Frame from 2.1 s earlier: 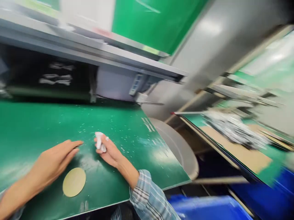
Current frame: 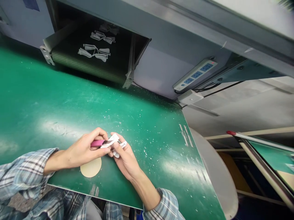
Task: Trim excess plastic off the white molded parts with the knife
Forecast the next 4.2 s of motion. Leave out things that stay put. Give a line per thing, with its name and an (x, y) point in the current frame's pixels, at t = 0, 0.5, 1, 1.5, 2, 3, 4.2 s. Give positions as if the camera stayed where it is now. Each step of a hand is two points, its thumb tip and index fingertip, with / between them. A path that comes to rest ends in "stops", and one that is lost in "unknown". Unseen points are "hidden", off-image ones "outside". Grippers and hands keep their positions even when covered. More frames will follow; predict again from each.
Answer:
pink craft knife: (98, 144) (97, 133) (102, 140) (102, 142) (98, 149) (96, 148) (92, 144)
white molded plastic part: (110, 141) (111, 144) (111, 143) (111, 142) (110, 146) (114, 147) (108, 144)
left hand: (108, 144)/(106, 141) (100, 135)/(105, 132) (109, 154)/(104, 141) (108, 150)/(103, 142) (108, 154)/(103, 153) (107, 153)/(105, 147) (101, 141)/(107, 141)
right hand: (115, 142)/(111, 134) (113, 145)/(107, 139) (115, 143)/(108, 139) (114, 143)/(108, 139) (113, 145)/(107, 141) (110, 147)/(111, 142) (108, 149)/(108, 140)

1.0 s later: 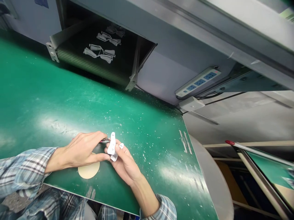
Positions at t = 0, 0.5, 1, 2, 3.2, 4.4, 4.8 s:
pink craft knife: (102, 141) (101, 143) (97, 150) (96, 149) (92, 144) (91, 142) (91, 148)
white molded plastic part: (118, 152) (118, 152) (119, 153) (125, 153) (121, 156) (123, 155) (123, 154)
left hand: (109, 155)/(104, 142) (108, 151)/(102, 143) (107, 155)/(102, 154) (106, 155)/(105, 148) (102, 142)/(107, 142) (103, 140)/(104, 140) (104, 148)/(107, 139)
right hand: (115, 144)/(109, 140) (114, 144)/(108, 140) (113, 146)/(107, 143) (110, 149)/(112, 144) (107, 150)/(108, 141) (114, 148)/(107, 138) (111, 147)/(106, 140)

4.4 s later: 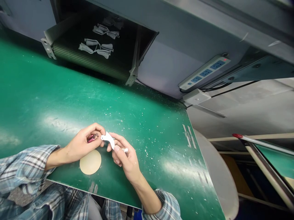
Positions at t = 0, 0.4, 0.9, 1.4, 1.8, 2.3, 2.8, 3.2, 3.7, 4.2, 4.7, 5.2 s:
pink craft knife: (91, 139) (91, 144) (90, 135) (86, 138) (86, 136) (85, 131) (86, 129) (86, 128) stops
white molded plastic part: (108, 139) (108, 139) (105, 137) (103, 131) (103, 126) (102, 123) (104, 122) (103, 121) (104, 122) stops
white molded plastic part: (124, 151) (124, 150) (118, 147) (120, 139) (125, 139) (128, 140) (126, 138) (126, 136) (127, 136) (127, 137) (130, 140) (129, 140)
left hand: (103, 137)/(104, 136) (105, 144)/(107, 136) (103, 133)/(103, 131) (100, 125)/(104, 121) (100, 123)/(100, 124) (100, 121)/(97, 120) (102, 120)/(106, 118) (100, 119)/(104, 117) (102, 121)/(105, 117) stops
right hand: (114, 144)/(108, 134) (111, 143)/(107, 137) (117, 140)/(109, 131) (123, 136)/(118, 128) (127, 135)/(121, 126) (128, 136)/(123, 127) (129, 134)/(126, 129) (131, 133)/(129, 131) (132, 136)/(132, 133) (134, 135)/(127, 126) (135, 135)/(125, 126) (135, 138)/(127, 129)

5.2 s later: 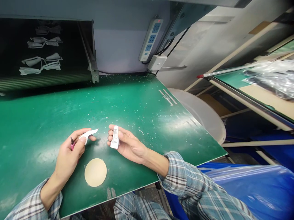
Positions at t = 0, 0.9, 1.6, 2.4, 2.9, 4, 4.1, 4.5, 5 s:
pink craft knife: (73, 148) (73, 211) (92, 203) (92, 200) (74, 197) (80, 199) (71, 202) (71, 209) (74, 207)
white molded plastic part: (88, 135) (86, 176) (96, 169) (96, 169) (84, 169) (76, 154) stops
white molded plastic part: (115, 137) (111, 159) (109, 162) (108, 162) (108, 163) (99, 181) (91, 183) hidden hidden
left hand: (86, 135)/(88, 129) (78, 182)/(86, 163) (90, 171)/(99, 161) (90, 169)/(99, 164) (78, 171)/(84, 155) (90, 175)/(98, 170) (85, 179)/(92, 170) (94, 190)/(100, 175) (94, 185)/(102, 174)
right hand: (118, 133)/(110, 127) (110, 154)/(99, 150) (109, 158)/(100, 153) (108, 156)/(99, 153) (106, 158)/(98, 154) (104, 172)/(101, 166) (105, 170)/(102, 163) (102, 155)/(97, 153) (107, 147)/(102, 145)

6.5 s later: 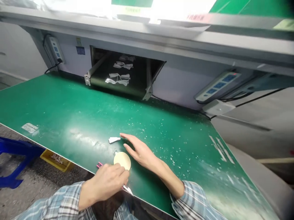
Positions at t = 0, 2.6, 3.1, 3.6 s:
pink craft knife: (113, 177) hidden hidden (92, 146)
white molded plastic part: (114, 140) outside hidden hidden
right hand: (125, 145)/(120, 135) outside outside outside

